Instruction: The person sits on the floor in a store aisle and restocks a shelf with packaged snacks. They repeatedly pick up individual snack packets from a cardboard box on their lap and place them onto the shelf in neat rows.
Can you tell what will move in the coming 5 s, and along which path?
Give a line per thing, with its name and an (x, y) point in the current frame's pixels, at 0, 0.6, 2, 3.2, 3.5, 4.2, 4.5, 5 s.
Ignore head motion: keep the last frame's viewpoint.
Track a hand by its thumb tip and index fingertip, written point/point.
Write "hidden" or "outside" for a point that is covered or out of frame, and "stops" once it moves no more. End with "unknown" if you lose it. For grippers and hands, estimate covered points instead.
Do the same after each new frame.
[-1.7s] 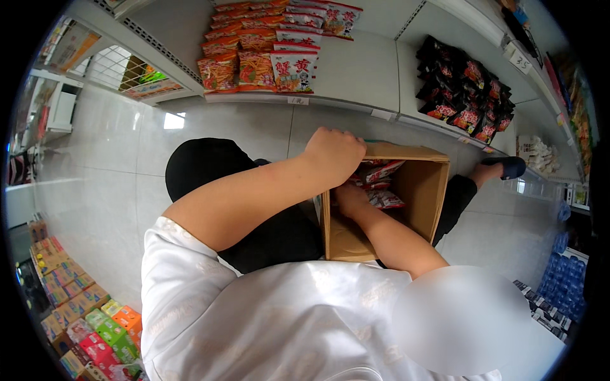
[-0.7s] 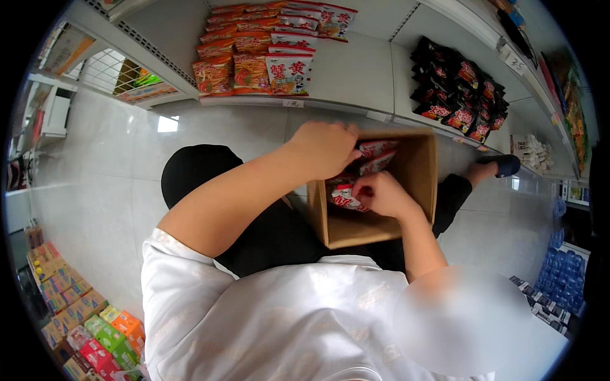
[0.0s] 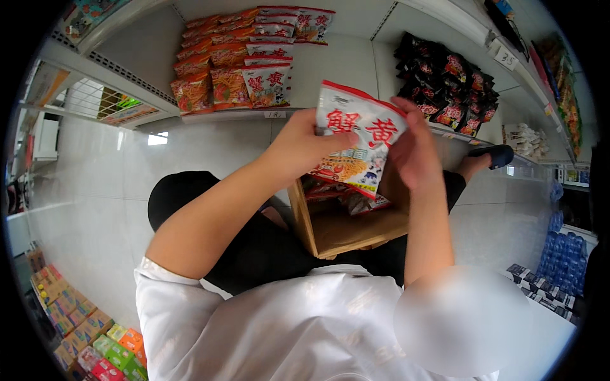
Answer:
open cardboard box: (353, 210) (353, 210) (348, 195) (362, 206) (363, 208) (355, 203) stops
white and red snack packet: (355, 138) (316, 97) (319, 33) (310, 28) stops
white and red snack packet: hidden hidden hidden (361, 178) (360, 183) (375, 180) (367, 151) (354, 97)
left hand: (355, 141)/(354, 127) (300, 82)/(304, 79) (316, 154)/(323, 137) (321, 164)/(326, 155) (319, 166)/(326, 157) (369, 195)/(368, 174) (369, 156)/(370, 145) (339, 107)/(331, 98)
right hand: (394, 120)/(389, 105) (334, 116)/(330, 85) (318, 43)/(333, 43) (365, 183)/(361, 172) (371, 181)/(368, 175) (388, 169)/(391, 173) (401, 131)/(407, 120) (359, 117)/(363, 104)

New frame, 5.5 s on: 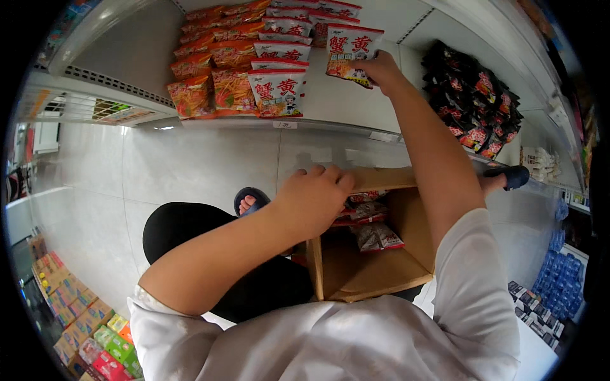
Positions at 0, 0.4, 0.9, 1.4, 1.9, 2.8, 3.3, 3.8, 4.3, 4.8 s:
open cardboard box: (370, 233) (362, 233) (364, 234) (371, 233) (378, 242) (371, 225) (369, 237) (369, 237) (369, 237) (369, 228)
white and red snack packet: (351, 55) (337, 51) (340, 45) (330, 40) stops
white and red snack packet: (378, 238) (378, 238) (378, 238) (378, 238) (365, 236) (373, 235) (405, 247) (377, 179) (356, 158) (363, 64)
left hand: (335, 206)/(341, 181) (332, 198)/(341, 181) (334, 195)/(344, 182) (333, 188)/(346, 175) (335, 202)/(353, 191) (354, 189)/(357, 165) (395, 255)/(395, 228) (381, 187)/(379, 164) (353, 143)/(349, 127) (340, 199)/(337, 166)
right hand: (351, 64)/(360, 60) (335, 62)/(343, 52) (342, 66)/(353, 64) (386, 192)/(389, 203) (363, 252)/(355, 224) (396, 231)/(391, 222) (427, 204)/(414, 192) (394, 176)/(394, 153) (361, 170)/(366, 133) (364, 70)/(371, 62)

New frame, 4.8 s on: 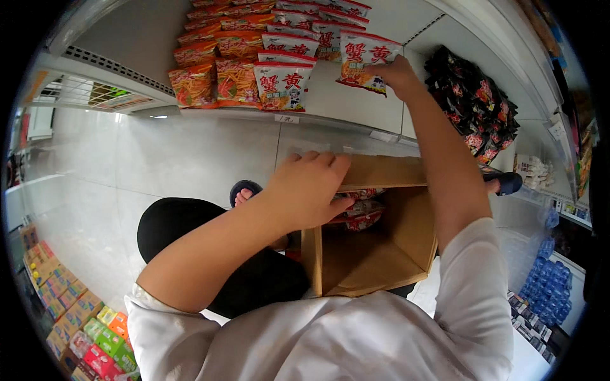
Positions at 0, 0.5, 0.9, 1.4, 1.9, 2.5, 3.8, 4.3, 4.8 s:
white and red snack packet: (367, 63) (344, 61) (338, 55) (337, 49) stops
white and red snack packet: hidden hidden hidden hidden (383, 190) (378, 228) (378, 200) (372, 68) (336, 65)
left hand: (343, 195)/(340, 163) (325, 196)/(330, 181) (326, 196)/(332, 182) (325, 187)/(331, 177) (330, 186)/(337, 179) (351, 203)/(361, 175) (354, 131)/(355, 124) (340, 155)/(336, 144) (331, 195)/(321, 188)
right hand: (367, 69)/(374, 61) (345, 72)/(363, 63) (345, 73)/(354, 65) (407, 214)/(389, 218) (370, 196)/(371, 186) (406, 209)/(402, 202) (373, 206)/(376, 174) (368, 82)/(375, 74) (340, 83)/(347, 72)

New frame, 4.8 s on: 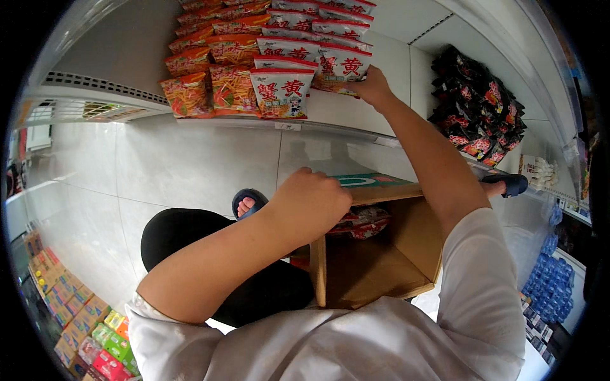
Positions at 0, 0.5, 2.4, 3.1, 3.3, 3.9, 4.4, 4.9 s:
white and red snack packet: hidden hidden (404, 266) (394, 101) (360, 80) (341, 87) stops
left hand: (337, 212)/(326, 204) (337, 212)/(327, 202) (401, 231)/(400, 218) (328, 143)/(328, 139) (350, 216)/(345, 197) (330, 214)/(338, 198) (330, 214)/(337, 201) (329, 209)/(337, 198)
right hand: (345, 87)/(353, 74) (363, 83)/(366, 79) (435, 201)/(423, 190) (387, 104)/(392, 85) (356, 85)/(363, 74) (362, 86)/(374, 75) (339, 140)/(335, 106) (376, 157)/(379, 164)

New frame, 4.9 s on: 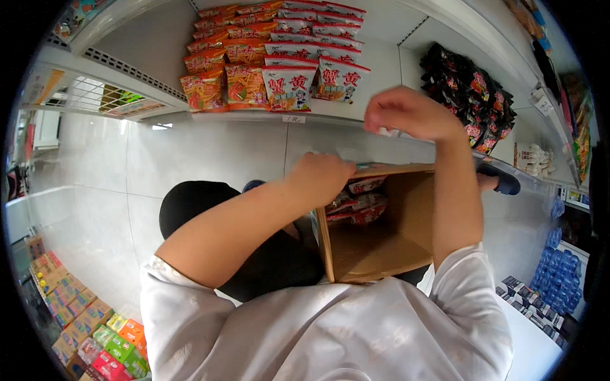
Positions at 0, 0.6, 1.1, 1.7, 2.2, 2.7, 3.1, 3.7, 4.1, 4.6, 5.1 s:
white and red snack packet: hidden (348, 194) (363, 222) (411, 229) (399, 217) (404, 208) (396, 151) (350, 91) (336, 93) (336, 100) (336, 100)
left hand: (334, 183)/(341, 175) (329, 193)/(337, 184) (349, 191)/(342, 177) (380, 221)/(384, 184) (371, 217)/(372, 182) (373, 220)/(369, 187) (383, 169)/(376, 152) (354, 179)/(340, 162) (330, 187)/(332, 181) (333, 188)/(333, 182) (336, 172)/(343, 169)
right hand: (372, 126)/(375, 135) (336, 213)/(333, 200) (372, 217)/(366, 204) (427, 186)/(435, 173) (416, 177)/(417, 173) (420, 170)/(419, 174) (439, 151)/(431, 131) (356, 99)/(362, 91) (348, 101)/(356, 92) (348, 117)/(353, 123) (380, 212)/(368, 221)

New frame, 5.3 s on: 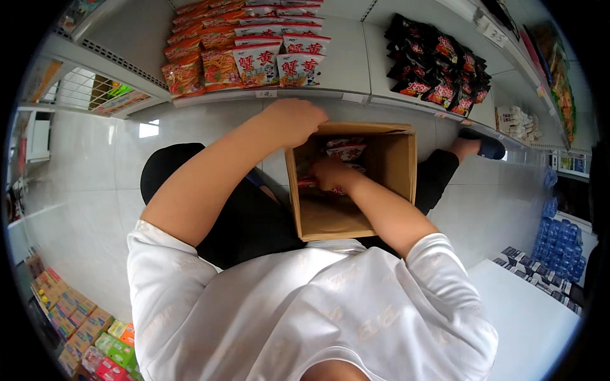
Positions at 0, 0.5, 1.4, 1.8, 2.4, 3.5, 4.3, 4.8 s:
open cardboard box: (351, 181) (348, 191) (344, 181) (344, 181) (343, 166) (337, 140) (358, 193) (354, 184)
white and red snack packet: (315, 182) (310, 181) (347, 140) (334, 99) (368, 31) (343, 13) stops
white and red snack packet: hidden hidden hidden hidden hidden hidden (319, 188) (327, 201)
left hand: (310, 132)/(311, 127) (303, 147)/(304, 136) (350, 150)/(355, 125) (332, 102)/(329, 90) (294, 151)/(295, 127) (284, 125)/(290, 118) (301, 156)/(305, 146) (297, 148)/(305, 139)
right hand: (311, 183)/(307, 176) (317, 181)/(317, 176) (377, 124)/(381, 120) (357, 111)/(362, 90) (370, 41)/(376, 37) (359, 24)/(361, 17) (333, 191)/(331, 186) (343, 198)/(337, 191)

